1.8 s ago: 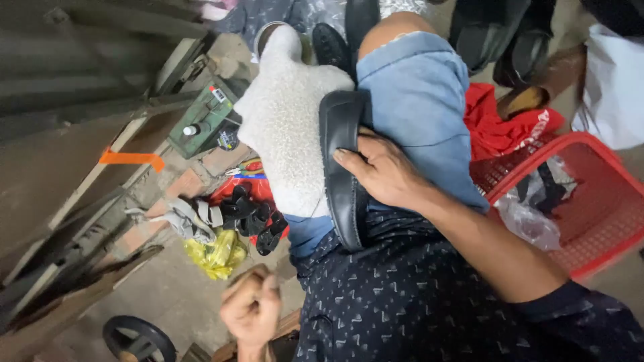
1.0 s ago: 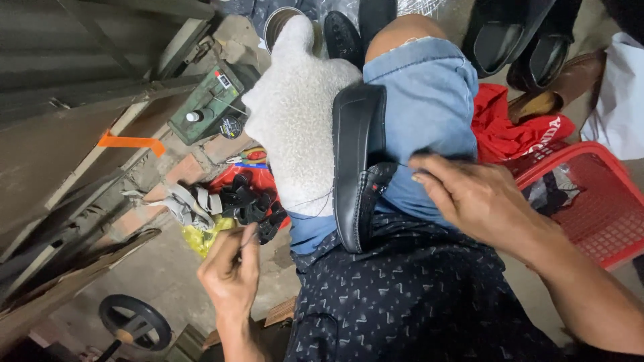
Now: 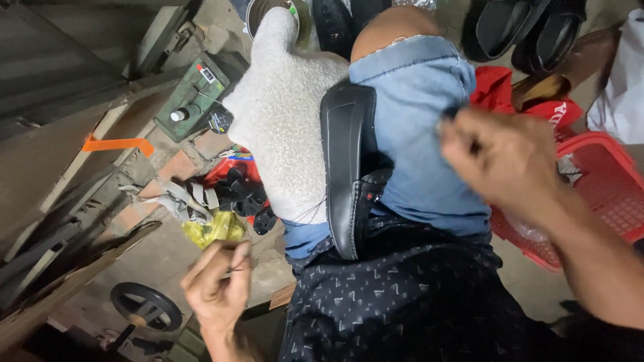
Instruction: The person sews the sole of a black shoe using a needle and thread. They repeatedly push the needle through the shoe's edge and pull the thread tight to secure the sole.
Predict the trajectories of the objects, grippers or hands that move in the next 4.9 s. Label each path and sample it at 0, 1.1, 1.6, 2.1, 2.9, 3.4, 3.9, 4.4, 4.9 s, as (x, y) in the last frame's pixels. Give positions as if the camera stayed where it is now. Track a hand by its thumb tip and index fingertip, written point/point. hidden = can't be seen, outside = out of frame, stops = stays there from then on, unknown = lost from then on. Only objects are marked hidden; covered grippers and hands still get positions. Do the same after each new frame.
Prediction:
black leather loafer: (349, 170) (352, 174) (359, 170) (352, 171) (359, 165) (359, 165) (359, 165) (359, 165) (373, 163)
stitching awl needle: (229, 271) (317, 238) (306, 248) (167, 281) (272, 226) (298, 223) (312, 210) (286, 211) (308, 232)
black sewing thread: (312, 211) (322, 226) (325, 231) (308, 208) (313, 201) (405, 154) (421, 133) (309, 192) (431, 109)
left hand: (242, 250)/(247, 264) (322, 237)/(313, 264) (321, 225)/(314, 219) (178, 269)/(185, 280) (287, 223)/(288, 221) (302, 226)/(315, 206) (303, 211)/(321, 203) (299, 205)/(304, 191) (291, 262)/(297, 242)
right hand: (449, 131)/(451, 146) (343, 169)/(336, 170) (363, 172)/(352, 171) (346, 181)/(354, 177) (415, 138)/(430, 152) (488, 78)/(456, 117) (481, 18)/(481, 55) (403, 131)/(387, 132) (368, 201)/(353, 190)

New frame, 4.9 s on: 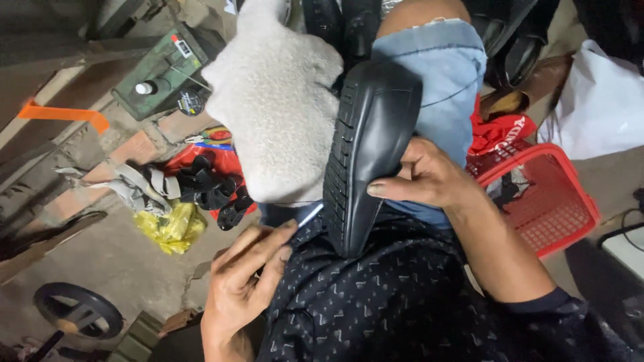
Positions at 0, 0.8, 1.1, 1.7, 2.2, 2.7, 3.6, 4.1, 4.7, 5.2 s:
black leather loafer: (366, 157) (367, 154) (366, 153) (350, 157) (344, 153) (342, 151) (332, 169) (332, 169) (332, 169) (336, 163)
stitching awl needle: (305, 220) (329, 222) (326, 222) (311, 206) (313, 192) (314, 188) (310, 230) (307, 215) (304, 204) (304, 202)
black sewing thread: (443, 99) (443, 99) (443, 99) (443, 99) (443, 99) (443, 99) (390, 182) (390, 171) (391, 157) (453, 135)
left hand: (285, 252)/(293, 230) (304, 252)/(317, 230) (298, 250)/(315, 226) (281, 238)/(303, 212) (280, 228)/(313, 188) (297, 211)/(321, 176) (289, 254)/(310, 228) (290, 237)/(308, 211) (286, 224)/(305, 199) (293, 224)/(307, 198)
right hand: (371, 190)/(356, 178) (372, 193)/(361, 182) (370, 191)/(362, 183) (348, 214)/(338, 190) (335, 194)/(342, 176) (333, 190)/(348, 175) (409, 185)/(410, 180) (407, 185)/(405, 175) (410, 150)/(408, 145) (359, 164)/(343, 161)

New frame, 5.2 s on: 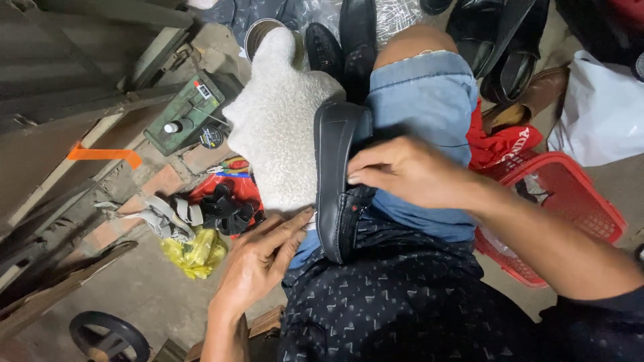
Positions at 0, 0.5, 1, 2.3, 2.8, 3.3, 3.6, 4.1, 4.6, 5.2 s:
black leather loafer: (340, 181) (348, 183) (351, 182) (345, 184) (343, 180) (354, 181) stops
stitching awl needle: (309, 217) (315, 218) (317, 219) (268, 231) (298, 236) (292, 323) (262, 292) (272, 259) (314, 239) (306, 229)
black sewing thread: (443, 148) (438, 153) (440, 151) (304, 214) (314, 219) (315, 257) (310, 230) (313, 227) (418, 144) (326, 210)
left hand: (299, 238)/(311, 213) (288, 239)/(317, 211) (296, 239)/(318, 214) (286, 229)/(278, 243) (314, 232)/(318, 220) (304, 292)/(284, 326) (277, 267)/(272, 288) (280, 253)/(277, 256) (320, 227)/(314, 230) (321, 222)/(324, 224)
right hand: (356, 179)/(343, 178) (359, 197)/(349, 214) (365, 195)/(345, 205) (385, 157)/(398, 166) (326, 184)/(330, 182) (341, 176)/(357, 189) (350, 185)/(364, 198) (408, 194)/(398, 171) (506, 54)/(532, 72) (393, 179)/(376, 160)

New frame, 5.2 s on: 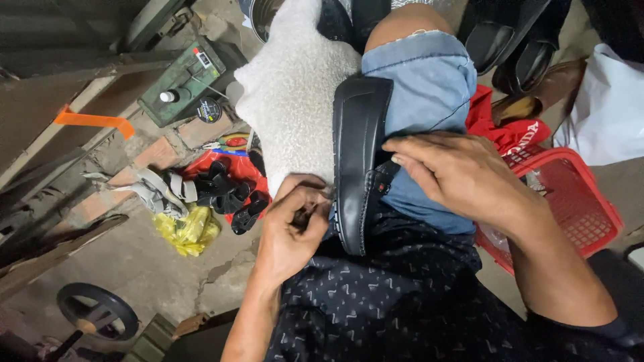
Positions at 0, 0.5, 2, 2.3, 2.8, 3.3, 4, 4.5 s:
black leather loafer: (359, 165) (359, 165) (359, 165) (359, 165) (357, 163) (371, 160) stops
stitching awl needle: (307, 213) (179, 276) (320, 218) (329, 211) (327, 225) (281, 213) (336, 232) (330, 229)
black sewing thread: (328, 194) (314, 203) (426, 131) (429, 122) (457, 137) (314, 210) stops
left hand: (323, 207)/(326, 209) (138, 257)/(153, 272) (323, 218)/(333, 203) (329, 209)/(340, 200) (329, 222)/(338, 208) (299, 226)/(299, 202) (310, 264)/(327, 240) (304, 258)/(322, 238)
right hand: (401, 166)/(384, 145) (402, 160)/(421, 159) (485, 53)/(479, 79) (484, 33)/(481, 63) (359, 180)/(354, 170) (389, 187)/(377, 176) (371, 186)/(369, 182) (365, 186)/(363, 184)

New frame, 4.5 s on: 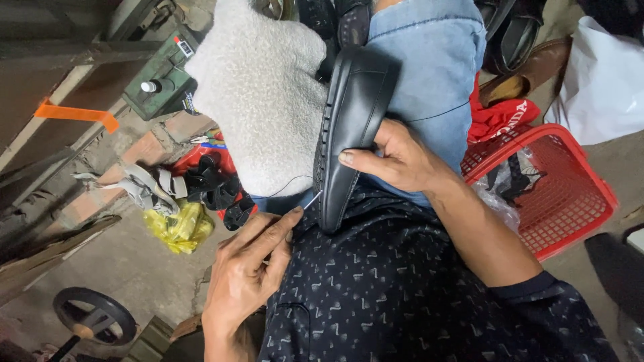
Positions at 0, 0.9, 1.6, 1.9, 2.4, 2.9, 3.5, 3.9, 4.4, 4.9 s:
black leather loafer: (350, 138) (342, 128) (338, 123) (328, 138) (328, 138) (328, 138) (326, 144) (336, 146) stops
stitching awl needle: (308, 204) (306, 174) (305, 175) (294, 182) (288, 183) (287, 185) (287, 188) (294, 188) stops
black sewing thread: (290, 183) (290, 183) (290, 183) (306, 171) (340, 146) (388, 110) hidden hidden hidden hidden
left hand: (281, 234)/(299, 213) (277, 206)/(304, 175) (289, 191)/(314, 166) (274, 195)/(299, 177) (272, 199)/(290, 179) (272, 200)/(290, 184) (275, 203)/(290, 186) (283, 196)/(302, 186) (284, 202)/(304, 178) (279, 204)/(303, 176)
right hand: (342, 157)/(341, 157) (329, 178)/(335, 160) (324, 173)/(332, 160) (444, 102)/(432, 80) (390, 107)/(391, 111) (440, 108)/(422, 119) (341, 152)/(332, 171) (348, 158)/(331, 175) (350, 156)/(324, 176) (346, 159)/(333, 175)

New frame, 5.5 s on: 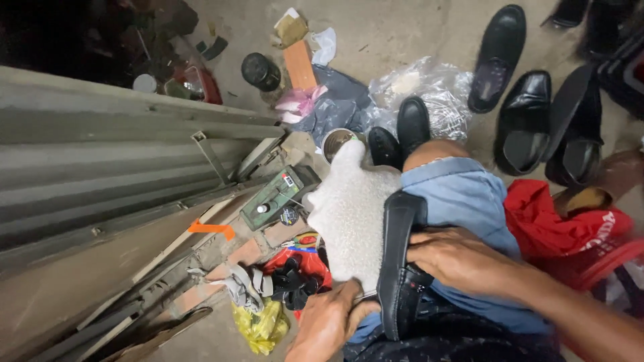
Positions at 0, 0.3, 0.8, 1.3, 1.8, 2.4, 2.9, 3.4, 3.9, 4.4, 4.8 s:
stitching awl needle: (363, 296) (302, 310) (319, 310) (332, 327) (359, 323) (368, 311) (326, 329) (330, 311) (322, 310) (341, 316) (336, 357)
black sewing thread: (368, 295) (364, 292) (357, 289) (368, 297) (381, 302) (382, 299) (368, 299) (369, 292) (366, 291) (377, 299) (375, 310)
left hand: (378, 306)/(353, 302) (331, 313)/(306, 312) (331, 302)/(324, 321) (352, 313)/(353, 304) (376, 308)/(379, 310) (380, 308)/(372, 325) (343, 319)/(336, 330) (349, 300)/(352, 292) (339, 297)/(340, 295) (371, 307)/(369, 304) (360, 358)/(361, 352)
right hand: (411, 261)/(401, 272) (410, 260)/(408, 264) (423, 267)/(423, 249) (403, 267)/(398, 265) (405, 271)/(403, 271) (405, 271)/(401, 269) (414, 282)/(424, 271) (480, 196)/(514, 215) (409, 262)/(409, 237) (400, 261)/(398, 248) (400, 258)/(401, 259)

